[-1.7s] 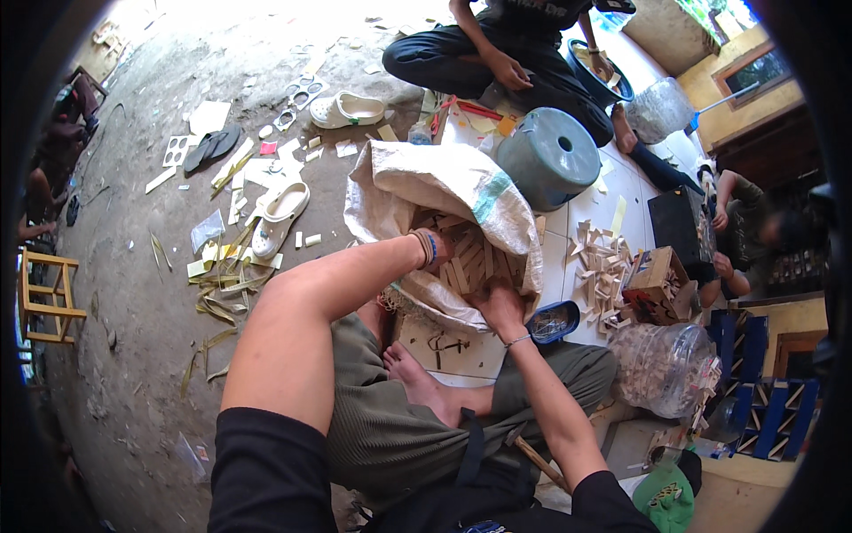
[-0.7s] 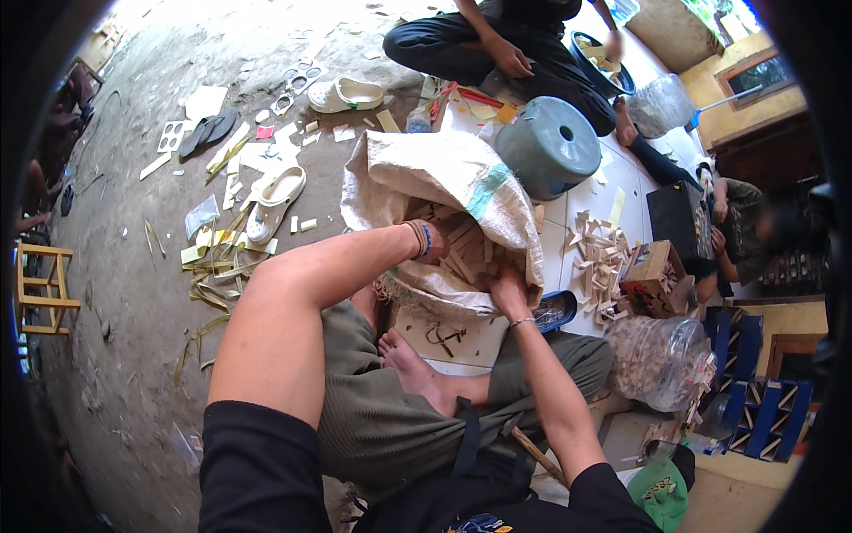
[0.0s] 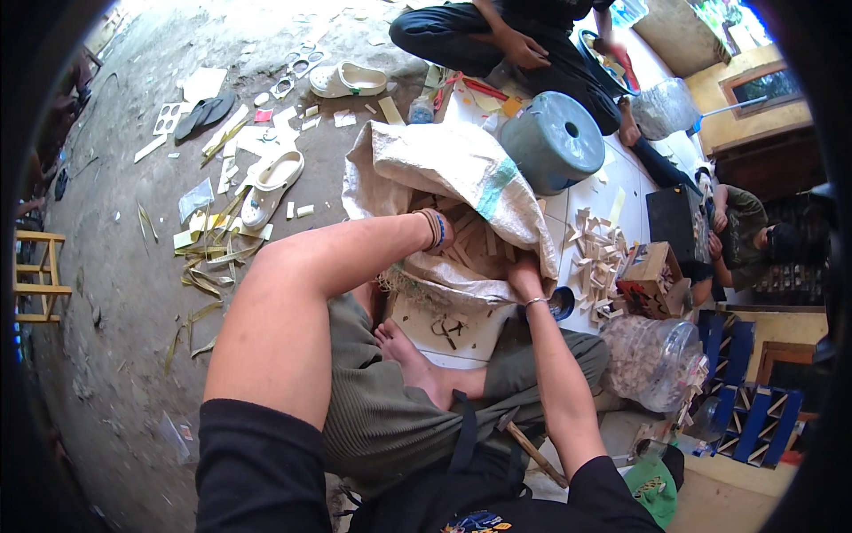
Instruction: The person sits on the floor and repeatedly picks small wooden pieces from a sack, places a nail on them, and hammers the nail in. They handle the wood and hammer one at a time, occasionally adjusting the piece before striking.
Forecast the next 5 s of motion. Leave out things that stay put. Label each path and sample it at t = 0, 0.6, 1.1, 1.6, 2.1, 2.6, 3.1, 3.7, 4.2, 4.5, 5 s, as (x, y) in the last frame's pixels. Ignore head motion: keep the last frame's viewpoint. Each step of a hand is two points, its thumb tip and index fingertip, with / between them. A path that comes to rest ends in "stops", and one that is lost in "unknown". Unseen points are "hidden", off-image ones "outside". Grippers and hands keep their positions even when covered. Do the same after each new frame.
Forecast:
short flat wooden piece: hidden hidden (496, 259) (491, 316) (498, 307) (524, 316) (508, 336) (515, 333) (510, 327) stops
left hand: (435, 257)/(435, 245) (434, 252)/(432, 245) (430, 253)/(429, 244) (471, 270)/(451, 249) (519, 301)/(512, 296) (517, 308)/(513, 293) (487, 325)/(487, 311) (502, 334)/(504, 318) stops
right hand: (499, 254)/(513, 249) (492, 257)/(505, 245) (492, 263)/(499, 251) (495, 316)/(491, 318) (500, 309)/(499, 309) (526, 320)/(522, 313) (520, 332)/(514, 329) (516, 334)/(516, 320) (521, 329)/(514, 323) stops

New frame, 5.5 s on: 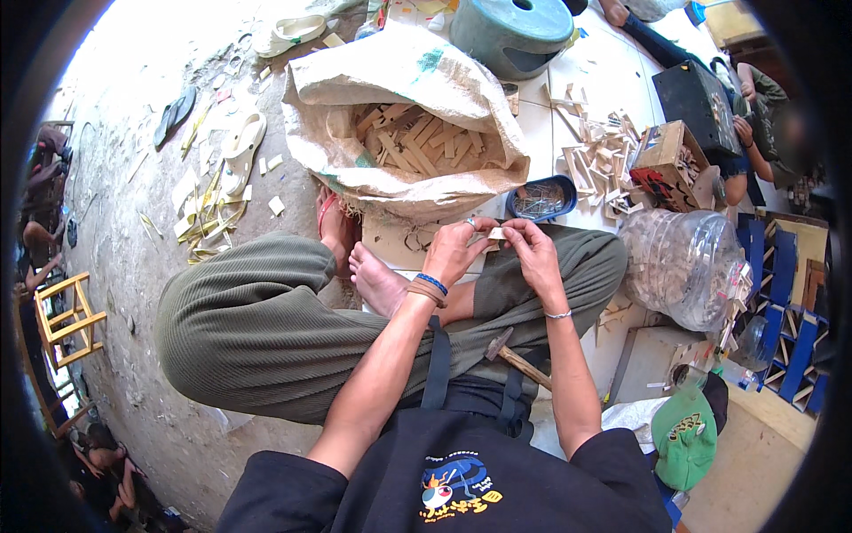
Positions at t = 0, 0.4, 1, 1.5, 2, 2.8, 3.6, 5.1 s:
right hand: (507, 230)/(503, 228) (508, 230)/(506, 228) (508, 227)/(505, 225) (509, 226)/(505, 225) (509, 227)/(506, 224) (507, 225)/(503, 224) (545, 203)/(549, 199) (528, 209)/(525, 208)

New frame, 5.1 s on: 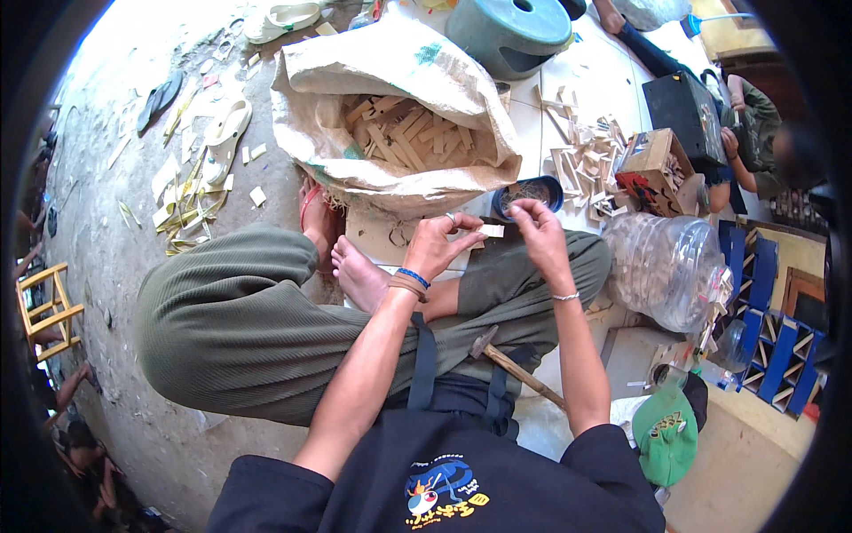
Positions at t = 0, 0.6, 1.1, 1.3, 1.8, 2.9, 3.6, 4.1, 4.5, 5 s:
small metal nail: (509, 207) (484, 223) hidden hidden hidden hidden hidden (484, 226) stops
right hand: (515, 208)/(512, 206) (491, 226)/(495, 221) (487, 230)/(490, 223) (484, 233)/(486, 223) (488, 233)/(488, 216) (494, 225)/(494, 223) (494, 225)/(495, 223) (493, 224)/(495, 222) (491, 225)/(495, 221) (500, 228)/(507, 214)

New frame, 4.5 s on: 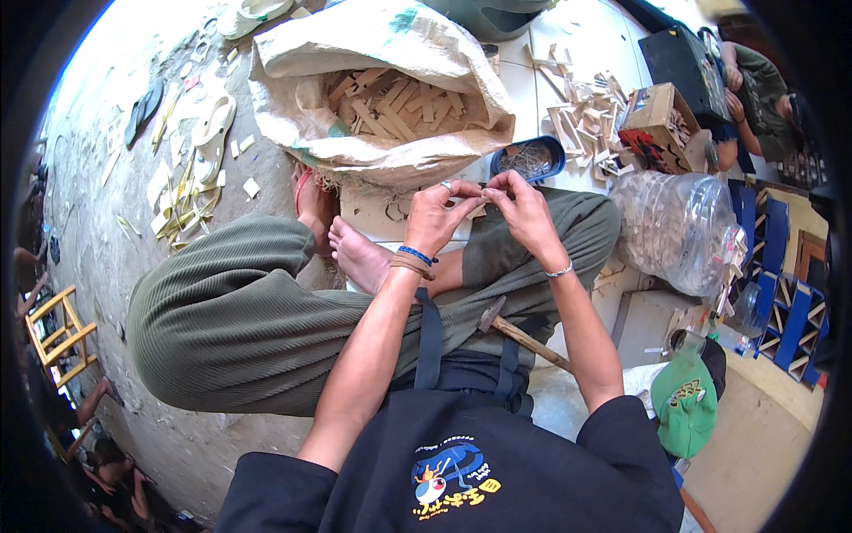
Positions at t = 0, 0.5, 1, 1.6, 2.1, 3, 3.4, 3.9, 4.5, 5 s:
wooden-handled hammer: (530, 344) (530, 344) (518, 344) (539, 238) (525, 235) (532, 240) (536, 228) (532, 224) stops
short flat wooden piece: (485, 196) (492, 196) (489, 198) (484, 199) (496, 200) (488, 199) (490, 193) (479, 168) (479, 173) (504, 181)
long wooden strip: hidden (477, 209) (477, 210) (475, 210) (480, 210) (477, 210) (476, 208) (484, 212) (495, 218) (502, 240)
left hand: (479, 200)/(478, 192) (474, 199)/(473, 193) (472, 202)/(470, 194) (473, 201)/(471, 195) (480, 202)/(476, 195) (477, 201)/(474, 195) (477, 197)/(471, 189) (488, 199)/(472, 175) (484, 196)/(468, 172) (491, 212)/(486, 171)
right hand: (491, 191)/(495, 186) (500, 193)/(506, 178) (530, 376)/(542, 361) (549, 281)/(556, 247) (540, 280)/(537, 245) (537, 283)/(541, 250) (540, 273)/(552, 236) (530, 261)/(542, 227) stops

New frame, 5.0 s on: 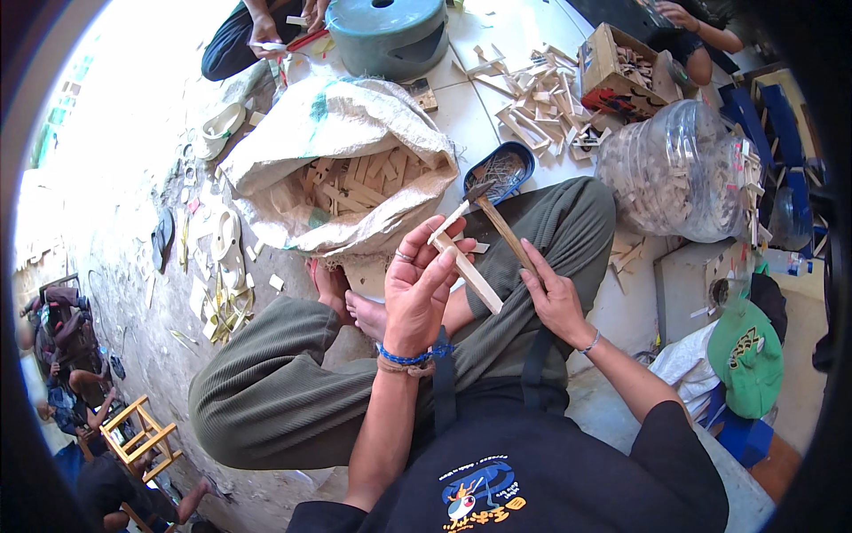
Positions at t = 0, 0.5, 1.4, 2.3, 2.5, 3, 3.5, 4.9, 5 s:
wooden-handled hammer: (510, 237) (512, 242) (483, 202) (559, 161) (561, 161) (567, 178) (527, 217) (512, 208) (511, 213)
short flat wooden piece: (451, 220) (462, 223) (485, 267) (539, 208) (544, 206) (549, 225) (509, 235) (491, 230) (490, 233)
long wooden strip: (470, 276) (466, 279) (472, 290) (468, 255) (484, 252) hidden hidden hidden hidden
long wooden strip: hidden hidden hidden hidden hidden hidden hidden (456, 252) (452, 272)
left hand: (446, 256)/(435, 216) (454, 267)/(436, 219) (463, 299)/(464, 265) (465, 266)/(462, 237) (488, 268)/(485, 237) (498, 213)/(496, 207) (377, 177)/(361, 172) (452, 233)/(457, 231) (446, 235)/(448, 235)
right hand: (526, 275)/(528, 238) (525, 274)/(526, 238) (500, 283)/(499, 265) (551, 226)/(544, 223) (556, 234)/(553, 228) (557, 237)/(558, 237) (514, 229)/(510, 234) (500, 216)/(495, 220) (500, 218)/(496, 223)

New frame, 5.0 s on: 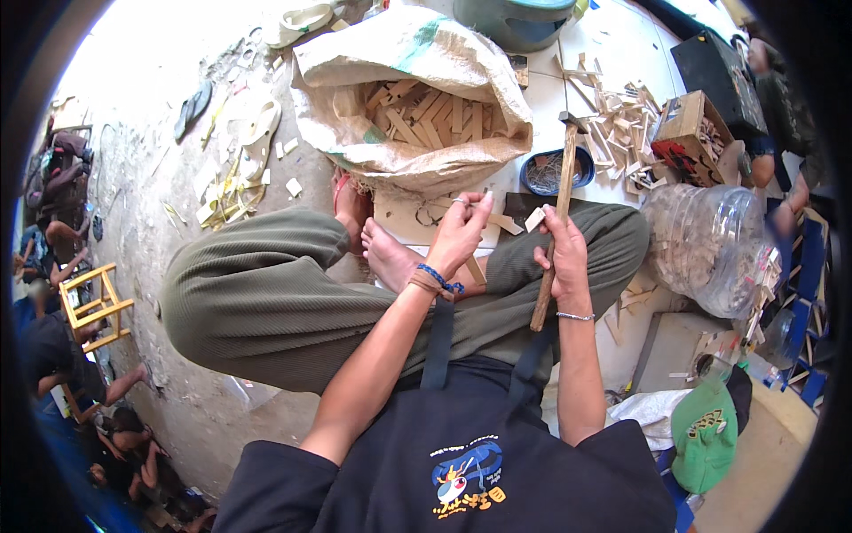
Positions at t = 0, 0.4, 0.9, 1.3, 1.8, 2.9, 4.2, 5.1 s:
wooden-handled hammer: (560, 209) (553, 227) (558, 228) (558, 226) (555, 196) (551, 189) (544, 187) (565, 213)
short flat wooden piece: (534, 219) (528, 232) (533, 233) (533, 230) (532, 197) (536, 197) (530, 198) (539, 203)
long wooden strip: (481, 240) (480, 260) (486, 256) (499, 233) (521, 204) (529, 206) hidden (528, 208)
left hand: (492, 203)/(489, 205) (490, 230)/(479, 212) (493, 242)/(499, 221) (512, 238)/(510, 214) (520, 209)/(519, 192) (527, 210)/(527, 195) (526, 207)/(528, 189) (534, 211)/(536, 193)
right hand: (549, 209)/(542, 212) (544, 221)/(537, 226) (549, 223)/(542, 227) (546, 221)/(539, 224) (538, 203)/(535, 203) (536, 199)/(541, 200) (532, 202)/(538, 196) (553, 197)/(547, 209)

